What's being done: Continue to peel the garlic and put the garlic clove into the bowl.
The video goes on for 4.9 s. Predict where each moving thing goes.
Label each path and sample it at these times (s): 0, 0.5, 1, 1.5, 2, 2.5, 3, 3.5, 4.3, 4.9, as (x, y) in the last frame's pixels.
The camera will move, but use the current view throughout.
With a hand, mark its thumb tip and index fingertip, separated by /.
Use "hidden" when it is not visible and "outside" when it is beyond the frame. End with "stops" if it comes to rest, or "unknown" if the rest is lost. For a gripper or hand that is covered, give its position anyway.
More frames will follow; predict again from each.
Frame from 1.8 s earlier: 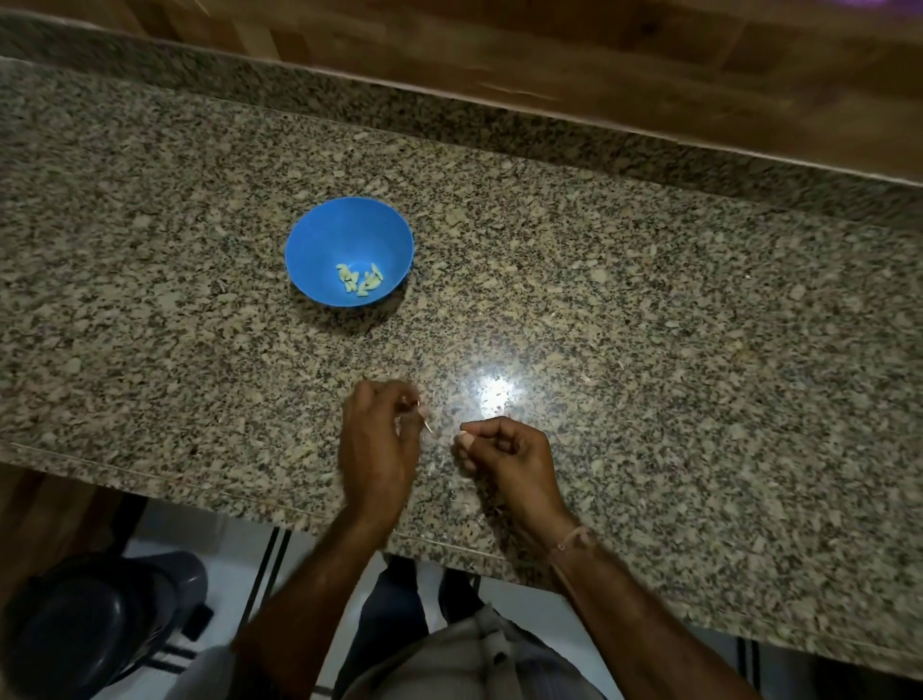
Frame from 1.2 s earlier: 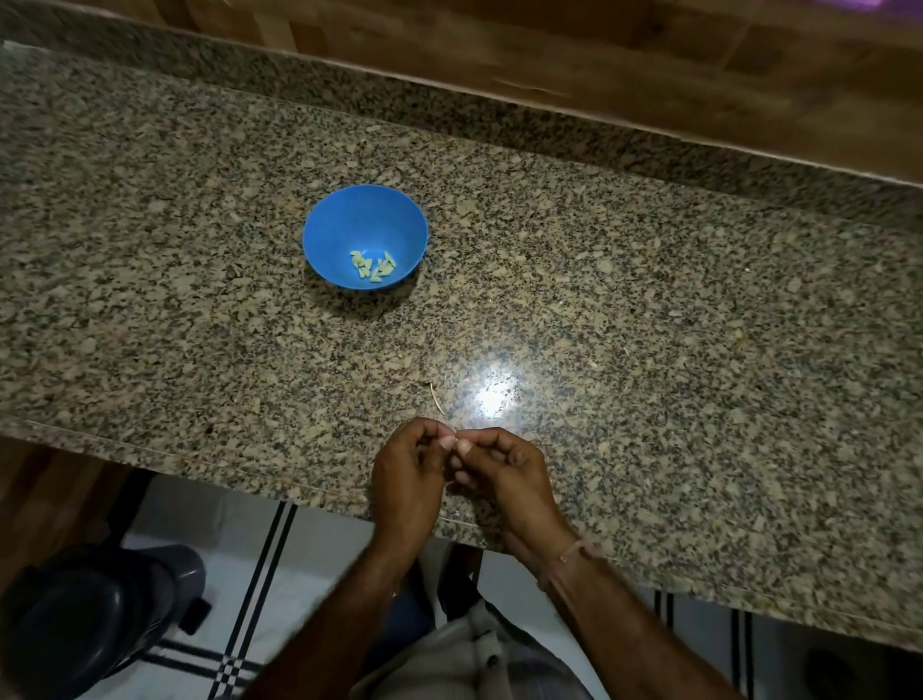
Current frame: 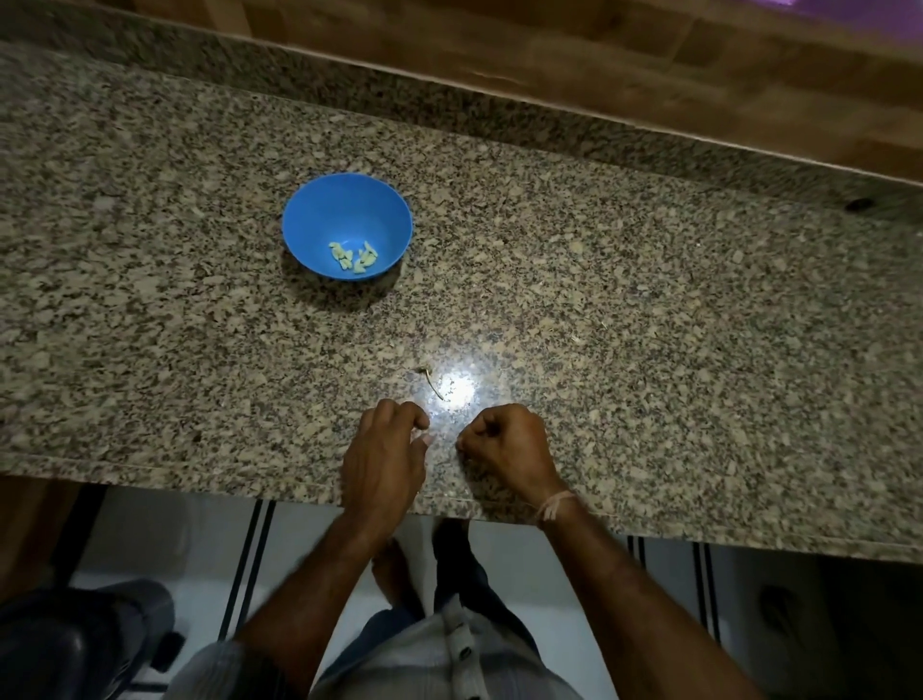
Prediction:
small garlic clove: (461, 446) (461, 444) (451, 424) (450, 425) (449, 424) (449, 416) (441, 412) (447, 411) (457, 404) (450, 400)
left hand: (422, 440)/(424, 426) (423, 440)/(423, 427) (447, 417)/(451, 426) (446, 414)/(447, 427) (436, 414)/(439, 428) (441, 414)/(451, 433) (436, 405)/(438, 429) (442, 406)/(447, 426) (448, 402)/(449, 406) (441, 394)/(449, 401)
right hand: (468, 442)/(466, 446) (472, 435)/(470, 445) (455, 423)/(454, 421) (453, 418)/(456, 428) (452, 428)/(447, 436) (463, 414)/(456, 416) (457, 417)/(467, 421) (455, 410)/(452, 408) (462, 391)/(459, 419) (458, 398)/(453, 399)

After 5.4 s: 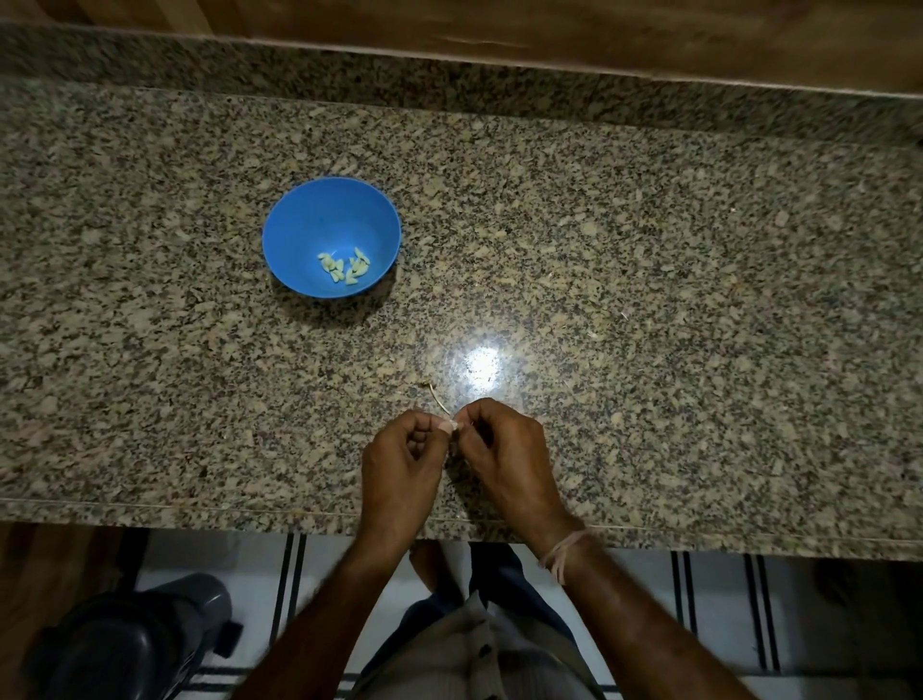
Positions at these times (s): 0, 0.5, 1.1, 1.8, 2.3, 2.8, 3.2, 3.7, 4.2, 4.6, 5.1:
left hand: (443, 423)/(450, 425) (441, 431)/(446, 439) (443, 418)/(449, 425) (443, 426)/(450, 428) (449, 426)/(455, 424) (442, 414)/(452, 422) (453, 415)/(451, 415) (373, 408)/(364, 398) (455, 492)/(419, 448) (391, 462)/(381, 445) (469, 453)/(394, 445)
right hand: (463, 423)/(457, 430) (471, 427)/(464, 438) (473, 423)/(460, 407) (460, 430)/(455, 425) (463, 419)/(458, 433) (459, 422)/(456, 419) (466, 416)/(459, 416) (543, 458)/(573, 406) (467, 446)/(509, 379) (439, 471)/(489, 377) (503, 391)/(531, 331)

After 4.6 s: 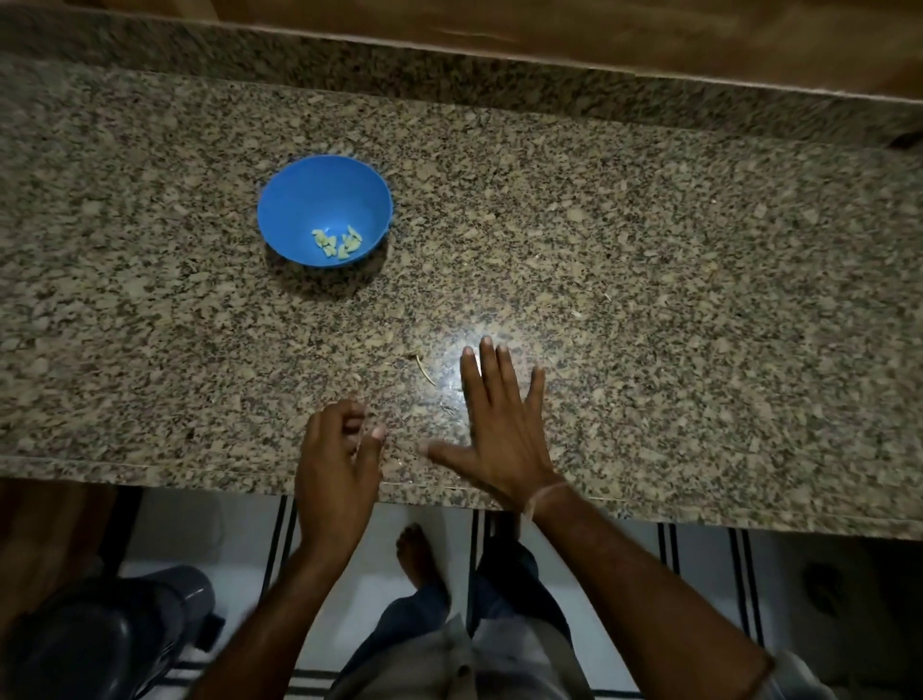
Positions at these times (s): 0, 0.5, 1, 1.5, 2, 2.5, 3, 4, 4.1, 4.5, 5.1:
thin garlic stalk with skin scraps: (424, 371) (424, 371) (424, 371) (424, 371) (424, 346) hidden hidden (410, 439) (422, 430) (400, 418) (353, 457)
left hand: (375, 425)/(366, 409) (453, 422)/(380, 415) (466, 391)/(399, 388) (410, 433)/(359, 422) (403, 434)/(351, 426) (378, 406)/(371, 397) (362, 387)/(384, 371) (311, 429)/(333, 441) (325, 423)/(345, 435) (380, 375)/(397, 369) (318, 420)/(338, 431)
right hand: (423, 438)/(475, 349) (487, 361)/(516, 305) (566, 352)/(598, 301) (471, 409)/(476, 334) (418, 382)/(431, 301) (448, 422)/(415, 398) (420, 383)/(409, 391) (414, 433)/(386, 411) (430, 434)/(408, 420) (418, 398)/(378, 388) (395, 406)/(400, 334)

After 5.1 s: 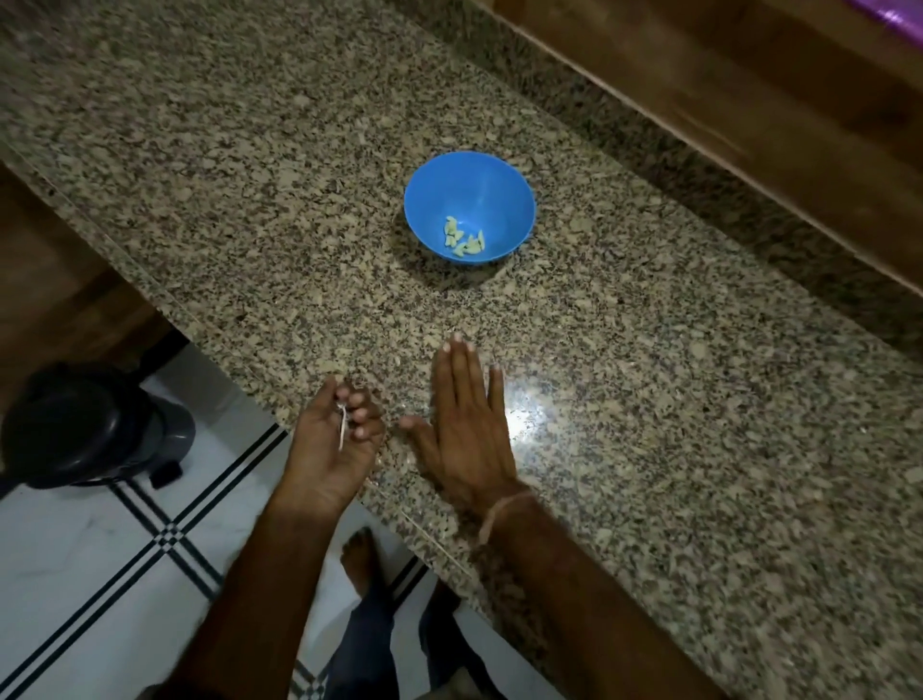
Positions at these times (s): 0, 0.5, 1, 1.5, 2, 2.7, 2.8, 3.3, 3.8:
thin garlic stalk with skin scraps: (343, 427) (342, 436) (338, 441) (358, 437) (389, 418) (406, 420) hidden hidden hidden
left hand: (338, 375)/(346, 397) (336, 381)/(344, 406) (335, 386)/(343, 410) (355, 382)/(364, 405) (377, 373)/(393, 390) (382, 357)/(399, 382) (374, 361)/(383, 388) (346, 372)/(354, 401) (339, 371)/(345, 400)
right hand: (408, 409)/(458, 349) (409, 387)/(467, 327) (439, 417)/(460, 353) (416, 397)/(432, 345) (450, 395)/(445, 405) (442, 419)/(423, 399) (492, 425)/(479, 403) (424, 390)/(467, 334) (417, 392)/(408, 386)

